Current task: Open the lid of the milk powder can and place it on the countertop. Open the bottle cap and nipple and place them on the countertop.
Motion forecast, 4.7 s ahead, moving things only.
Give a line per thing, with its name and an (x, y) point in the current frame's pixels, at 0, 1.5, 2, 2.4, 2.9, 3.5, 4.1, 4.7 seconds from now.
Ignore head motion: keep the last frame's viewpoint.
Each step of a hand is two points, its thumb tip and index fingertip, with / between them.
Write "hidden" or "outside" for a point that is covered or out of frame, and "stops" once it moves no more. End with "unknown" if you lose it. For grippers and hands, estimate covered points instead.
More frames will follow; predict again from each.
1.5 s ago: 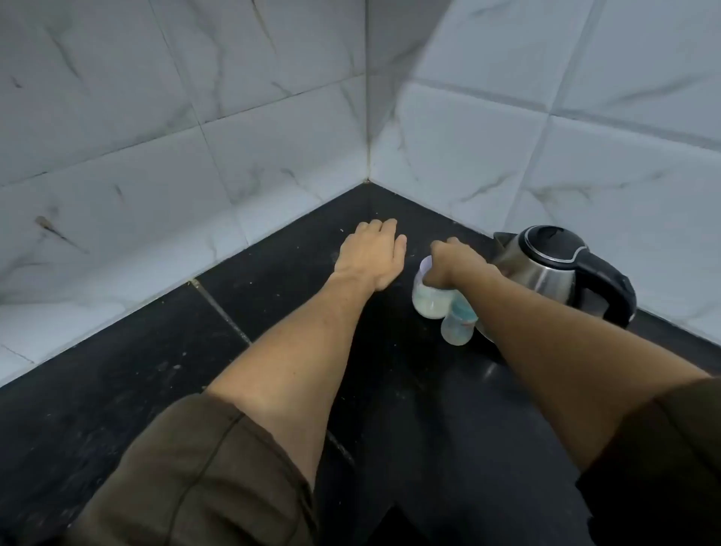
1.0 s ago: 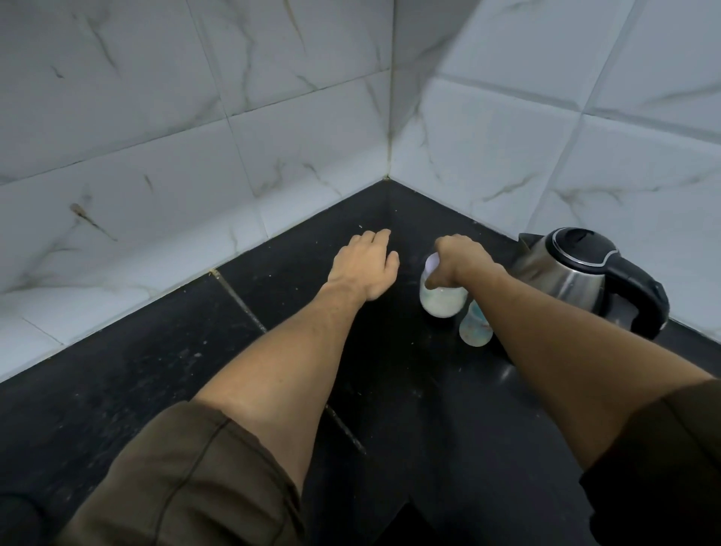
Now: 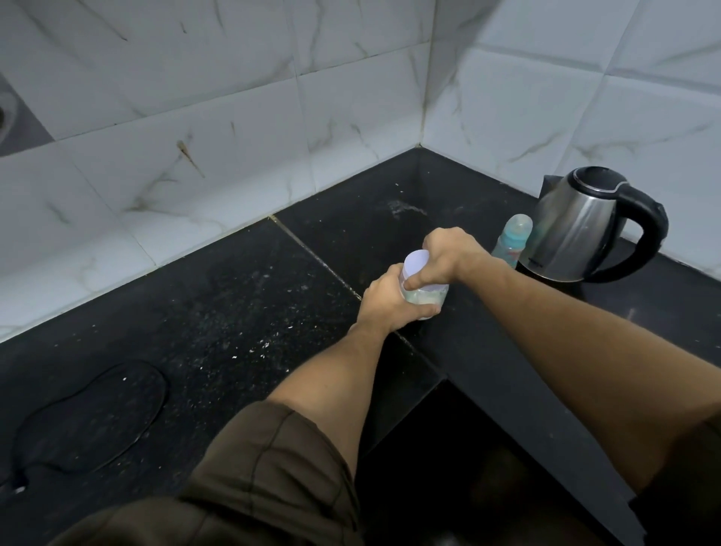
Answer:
glass jar of milk powder: (426, 295) (427, 310) (425, 309) (425, 308) (426, 307) (424, 299) stops
round lavender lid: (419, 266) (421, 284) (421, 281) (419, 279) (415, 279) (410, 235) (382, 273) (384, 278)
left hand: (437, 310)/(410, 276) (432, 326)/(413, 293) (430, 329)/(411, 293) (431, 327)/(412, 293) (431, 326)/(413, 296) (422, 335)/(388, 274) (368, 312)/(345, 282) (371, 279)/(360, 261)
right hand: (405, 290)/(429, 269) (413, 299)/(422, 273) (409, 291)/(434, 273) (408, 295)/(423, 266) (422, 305)/(405, 263) (395, 235)/(414, 221) (388, 287)/(393, 266) (407, 245)/(415, 237)

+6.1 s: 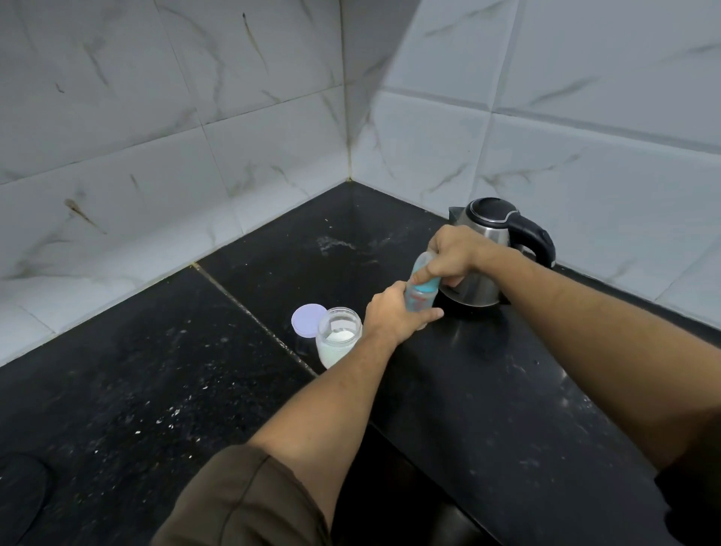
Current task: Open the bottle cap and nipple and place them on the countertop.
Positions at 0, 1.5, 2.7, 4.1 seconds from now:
clear baby bottle: (419, 297) (437, 329) (429, 353) (424, 352)
clear dome bottle cap: (427, 266) (460, 284) (501, 375) (501, 375)
nipple with teal ring: (424, 284) (448, 307) (434, 331) (428, 336)
left hand: (441, 312)/(414, 297) (456, 329)/(439, 305) (451, 359)/(425, 332) (440, 368)/(422, 339)
right hand: (415, 280)/(434, 273) (466, 299)/(444, 291) (437, 329)/(444, 305) (426, 341)/(422, 308)

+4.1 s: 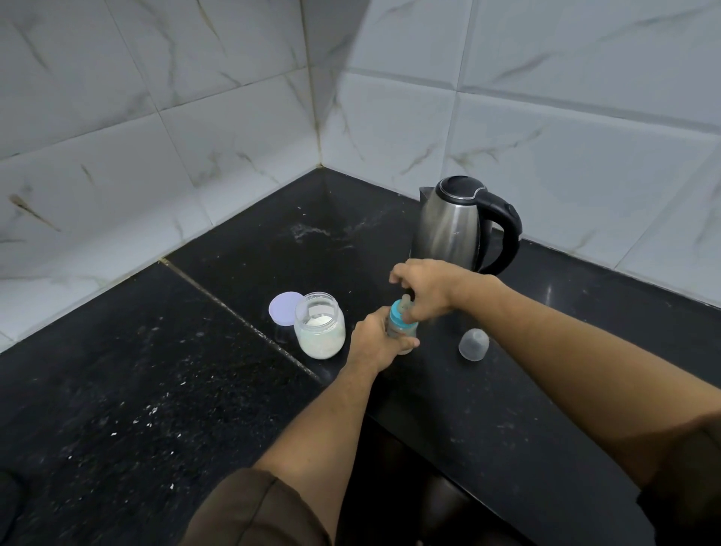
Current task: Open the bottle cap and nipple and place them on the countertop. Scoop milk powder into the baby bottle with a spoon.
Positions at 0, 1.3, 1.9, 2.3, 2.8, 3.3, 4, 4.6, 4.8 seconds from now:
glass jar of milk powder: (320, 328) (320, 328) (320, 328) (320, 328) (320, 328) (317, 324) (310, 285) (314, 273) (310, 271)
nipple with teal ring: (402, 313) (401, 291) (446, 324) (450, 325) (441, 330) stops
small pale green scoop: hidden hidden hidden hidden hidden hidden (325, 286) (322, 275) (322, 263)
left hand: (416, 344)/(398, 318) (415, 345)/(398, 318) (424, 349)/(382, 309) (438, 334)/(383, 276) (343, 312)/(295, 268) (336, 340)/(312, 306) (339, 296)/(312, 270) (336, 285)/(304, 258) (336, 280)/(298, 253)
right hand: (400, 319)/(396, 287) (405, 306)/(391, 280) (449, 332)/(445, 316) (456, 326)/(452, 297) (357, 272)/(347, 277) (330, 312)/(327, 318) (329, 290)/(332, 285) (335, 269)/(334, 272) (328, 263)/(325, 263)

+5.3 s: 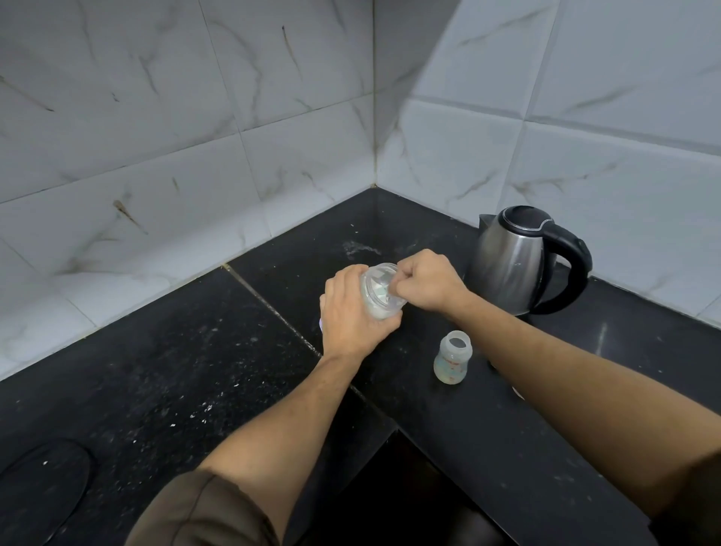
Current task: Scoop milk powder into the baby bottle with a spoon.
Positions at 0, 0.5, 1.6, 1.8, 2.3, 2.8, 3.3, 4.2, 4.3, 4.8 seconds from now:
glass jar of milk powder: (380, 293) (385, 295) (380, 290) (381, 291) (387, 294) (392, 299) (390, 315) (382, 340) stops
small pale green scoop: (385, 289) (389, 291) (388, 277) (391, 278) (401, 282) (406, 286) (408, 290) (466, 308) (469, 314) (471, 340)
left hand: (403, 306)/(369, 273) (408, 308)/(375, 276) (406, 308)/(363, 272) (408, 309)/(365, 273) (411, 312)/(372, 276) (417, 319)/(378, 283) (415, 330)/(372, 298) (469, 358)/(435, 318) (468, 358)/(437, 329) (466, 357)/(445, 336)
right hand: (403, 290)/(405, 297) (404, 298)/(407, 304) (408, 284)/(412, 287) (411, 286)/(413, 289) (422, 290)/(424, 292) (427, 293)/(430, 297) (428, 298)/(430, 302) (485, 322)/(485, 329) (489, 331)/(489, 339) (489, 351)/(492, 359)

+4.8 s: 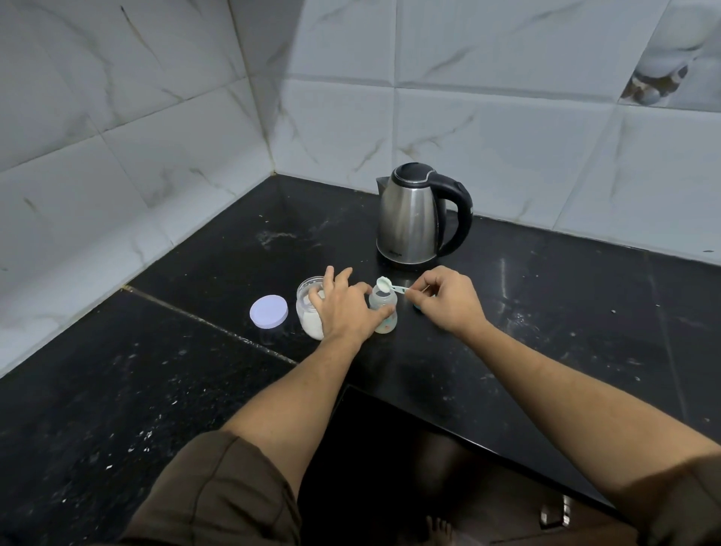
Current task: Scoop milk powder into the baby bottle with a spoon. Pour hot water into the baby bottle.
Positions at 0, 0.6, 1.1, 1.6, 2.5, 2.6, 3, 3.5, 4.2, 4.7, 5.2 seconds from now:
clear baby bottle: (383, 310) (383, 311) (381, 310) (381, 310) (381, 310) (381, 310) (381, 310) (381, 310) (380, 305) (381, 287) (379, 286)
small pale green scoop: (392, 287) (391, 293) (397, 271) (327, 278) hidden hidden hidden hidden hidden hidden hidden
left hand: (392, 305)/(371, 293) (393, 306)/(371, 296) (394, 307)/(367, 287) (331, 314)/(271, 265) (333, 279)/(279, 239) (349, 268)/(301, 227) (401, 310)/(361, 247) (394, 312)/(355, 254) (394, 300)/(360, 248) (393, 284)/(356, 236) (396, 286)/(370, 264)
right hand: (408, 293)/(412, 298) (410, 305)/(414, 306) (414, 278)/(417, 283) (342, 275)/(346, 280) (405, 241)/(406, 247) (417, 255)/(416, 255) (424, 300)/(418, 278) (426, 307)/(416, 292) (441, 193)/(458, 187) (430, 183)/(447, 209) (428, 189)/(448, 212)

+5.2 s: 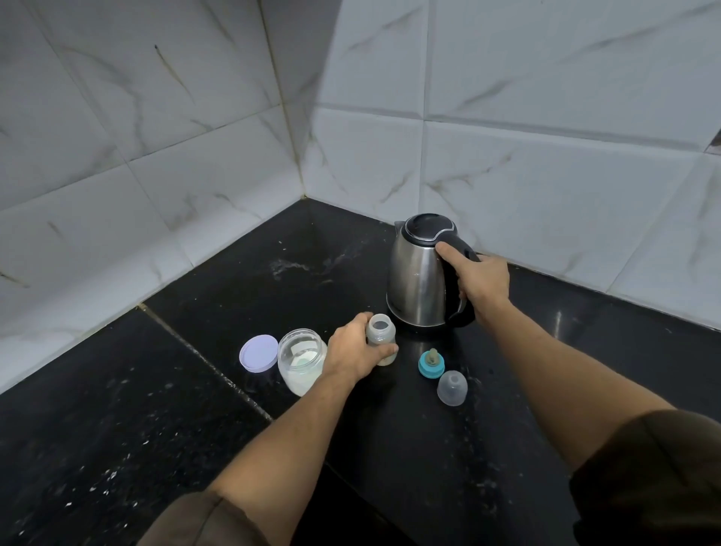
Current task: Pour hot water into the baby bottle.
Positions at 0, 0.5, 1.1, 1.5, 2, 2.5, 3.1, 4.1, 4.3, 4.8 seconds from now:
clear baby bottle: (381, 339) (377, 303) (377, 280) (384, 279) (392, 284) (405, 287) stops
steel electric kettle with black handle: (425, 272) (435, 256) (455, 273) (463, 281) (480, 286) (496, 291) stops
left hand: (394, 347)/(371, 315) (395, 306)/(373, 290) (390, 290)/(371, 268) (397, 290)/(379, 267) (405, 297)/(388, 270) (416, 302)/(401, 273) stops
right hand: (436, 245)/(460, 273) (454, 218)/(488, 244) (452, 220)/(494, 231) (446, 227)/(494, 232) (453, 234)/(516, 230) (462, 239)/(530, 231) (455, 238)/(522, 225) stops

